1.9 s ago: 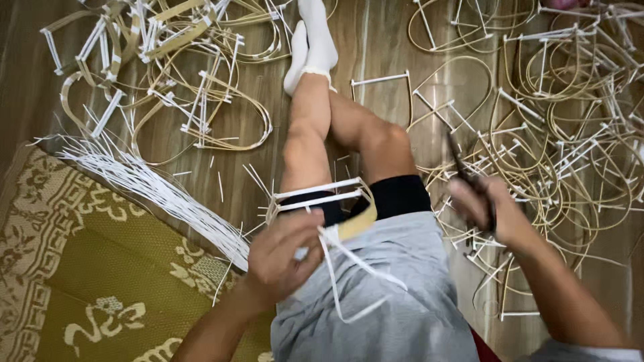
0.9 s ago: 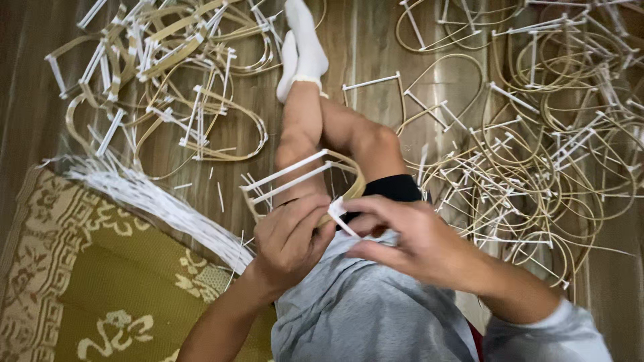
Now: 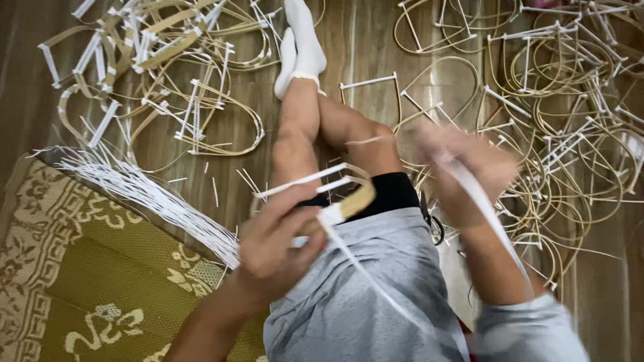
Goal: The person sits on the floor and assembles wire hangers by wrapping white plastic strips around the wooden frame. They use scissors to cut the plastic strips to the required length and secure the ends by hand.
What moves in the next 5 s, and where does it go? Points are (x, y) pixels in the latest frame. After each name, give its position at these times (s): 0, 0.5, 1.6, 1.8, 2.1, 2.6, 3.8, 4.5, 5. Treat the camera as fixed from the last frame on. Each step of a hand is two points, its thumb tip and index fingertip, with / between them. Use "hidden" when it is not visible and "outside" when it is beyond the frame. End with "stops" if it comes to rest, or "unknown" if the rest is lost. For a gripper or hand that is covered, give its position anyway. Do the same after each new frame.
U-shaped wooden frame with white crossbars: (327, 201) (327, 205) (306, 211) (306, 207) (306, 207) (316, 199) (319, 204) (306, 232) (307, 231)
white plastic strip: (392, 300) (451, 321) (373, 301) (369, 300) (362, 300) (369, 289) (363, 296) (369, 294) (339, 271)
left hand: (327, 225)/(316, 207) (324, 219)/(316, 206) (305, 222)/(294, 208) (302, 220)/(293, 206) (311, 222)/(300, 209) (309, 215)/(301, 205) (312, 219)/(307, 204) (309, 235)/(302, 219) (314, 232)/(304, 216)
right hand: (426, 138)/(419, 131) (358, 194)/(361, 181) (345, 217)/(349, 212) (341, 225)/(341, 224) (340, 220)/(340, 219) (337, 229)/(340, 222) (335, 228)/(341, 225) (325, 244)/(322, 213) (332, 210)/(330, 201)

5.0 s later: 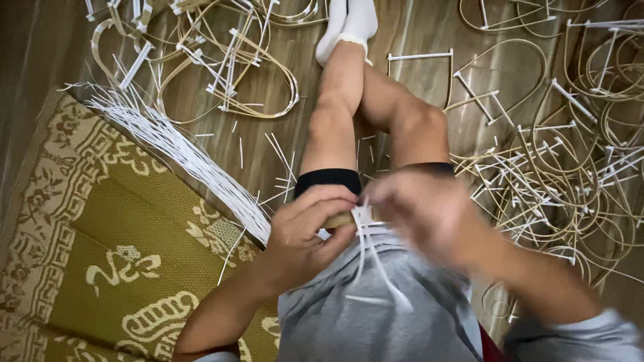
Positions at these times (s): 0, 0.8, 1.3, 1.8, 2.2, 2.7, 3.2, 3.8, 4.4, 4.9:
U-shaped wooden frame with white crossbars: (352, 219) (377, 222) (378, 217) (376, 223) (375, 221) (369, 215) (365, 203) (355, 208) (363, 213) (344, 209)
white plastic strip: (380, 269) (375, 232) (372, 132) (367, 153) (436, 168) (411, 202) (392, 194) (388, 201) (375, 208) (374, 269)
left hand: (359, 222)/(352, 203) (363, 228)/(360, 218) (362, 232)/(373, 219) (364, 237)/(374, 221) (364, 232)/(360, 212) (342, 228)/(356, 207) (340, 210)/(350, 193) (326, 215)/(345, 199) (366, 223)/(355, 201) (340, 220)/(331, 202)
right hand: (383, 201)/(383, 192) (377, 199)/(364, 189) (381, 201)/(362, 191) (384, 206)/(367, 210) (404, 205)/(390, 206) (405, 254)/(397, 252) (371, 227)/(366, 223) (378, 234)/(372, 229) (364, 241)/(352, 225) (403, 230)/(390, 208)

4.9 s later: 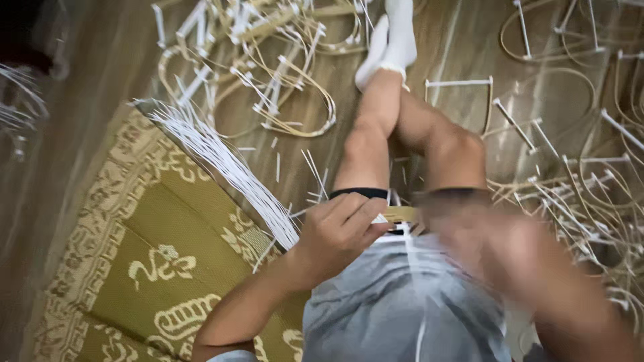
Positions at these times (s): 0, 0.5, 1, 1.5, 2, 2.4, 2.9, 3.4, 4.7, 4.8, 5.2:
U-shaped wooden frame with white crossbars: (390, 216) (402, 216) (397, 211) (379, 215) (380, 219) (368, 200) (357, 192) (360, 195) (351, 195) (349, 196) (344, 192)
white plastic strip: (415, 277) (404, 192) (376, 170) (324, 258) (316, 274) (225, 237) (93, 143) (213, 231) (259, 228) (302, 253) (261, 207)
left hand: (385, 226)/(379, 208) (394, 227)/(394, 192) (380, 218)/(383, 200) (377, 230)/(380, 224) (378, 226)/(381, 225) (240, 201)/(239, 196) (276, 228)/(274, 225) (337, 203)/(335, 207) (313, 196)/(321, 188) (325, 203)/(329, 190) (229, 208)/(222, 200)
right hand: (446, 243)/(434, 221) (393, 187)/(384, 175) (368, 269)/(367, 248) (399, 226)/(396, 195) (391, 226)/(395, 197) (386, 203)/(388, 187) (379, 188)/(379, 173) (370, 192)/(371, 174) (362, 198)/(360, 182) (360, 198)/(358, 182) (359, 192)/(358, 176)

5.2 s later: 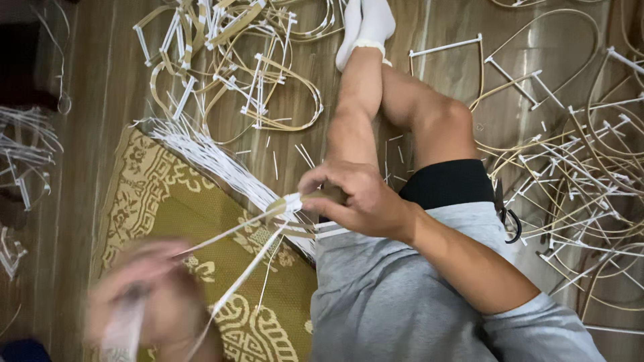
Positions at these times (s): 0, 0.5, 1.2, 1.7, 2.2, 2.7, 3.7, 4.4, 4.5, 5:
U-shaped wooden frame with white crossbars: (292, 211) (290, 203) (292, 204) (294, 199) (294, 201) (296, 203) (286, 217) (297, 230) (290, 229) (306, 232)
white plastic strip: (206, 244) (187, 291) (153, 221) (186, 278) (204, 273) (227, 267) (242, 285) (293, 287) (295, 277) (312, 246)
left hand: (168, 255)/(165, 246) (182, 258)/(177, 253) (270, 233)/(263, 232) (282, 213)/(265, 224) (288, 218)/(282, 216) (285, 217)/(285, 211) (278, 239)/(275, 231) (297, 208)/(299, 210) (243, 177)/(272, 172) (302, 209)/(300, 213)
right hand: (308, 208)/(305, 191) (305, 195)/(302, 177) (309, 196)/(306, 178) (308, 195)/(305, 181) (306, 199)/(303, 184) (307, 203)/(304, 190) (293, 225)/(293, 215) (309, 233)/(308, 220) (312, 232)/(310, 219) (326, 235)/(321, 222)

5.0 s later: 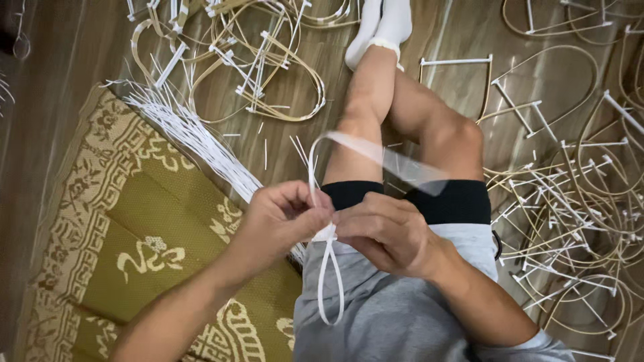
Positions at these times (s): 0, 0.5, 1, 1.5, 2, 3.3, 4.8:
U-shaped wooden frame with white crossbars: (324, 232) (315, 247) (341, 231) (346, 224) (336, 189) (370, 207) (297, 262)
white plastic strip: (324, 246) (221, 153) (279, 256) (238, 274) (220, 246) (291, 314) (337, 297)
left hand: (317, 207)/(314, 210) (276, 165)/(291, 159) (328, 233)/(323, 230) (333, 251)/(329, 247) (321, 224)/(321, 211) (352, 222)/(353, 199) (377, 253)/(390, 239)
right hand: (342, 237)/(344, 224) (345, 241)/(342, 234) (366, 235)/(357, 228) (371, 223)/(357, 211) (368, 197)/(360, 173) (347, 225)/(336, 220) (386, 253)/(374, 238)

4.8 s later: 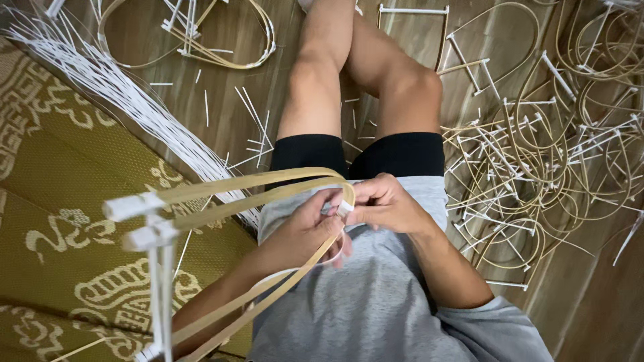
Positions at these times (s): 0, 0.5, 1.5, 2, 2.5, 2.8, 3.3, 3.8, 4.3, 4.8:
U-shaped wooden frame with white crossbars: (247, 236) (241, 222) (253, 235) (252, 248) (257, 267) stops
white plastic strip: (297, 269) (310, 252) (360, 273) (350, 216) (278, 236) (275, 236) (279, 237) (276, 239) stops
left hand: (338, 219)/(350, 202) (305, 237)/(316, 229) (345, 275)/(344, 271) (335, 246)/(331, 242) (339, 254)/(346, 236) (342, 250)/(345, 233) (342, 250)/(344, 236) (347, 251)/(345, 246) (347, 249)/(344, 239) (343, 247)/(346, 236)
right hand: (346, 218)/(333, 202) (350, 222)/(338, 207) (357, 221)/(346, 213) (357, 224)/(343, 212) (357, 230)/(341, 219) (355, 235)/(340, 226) stops

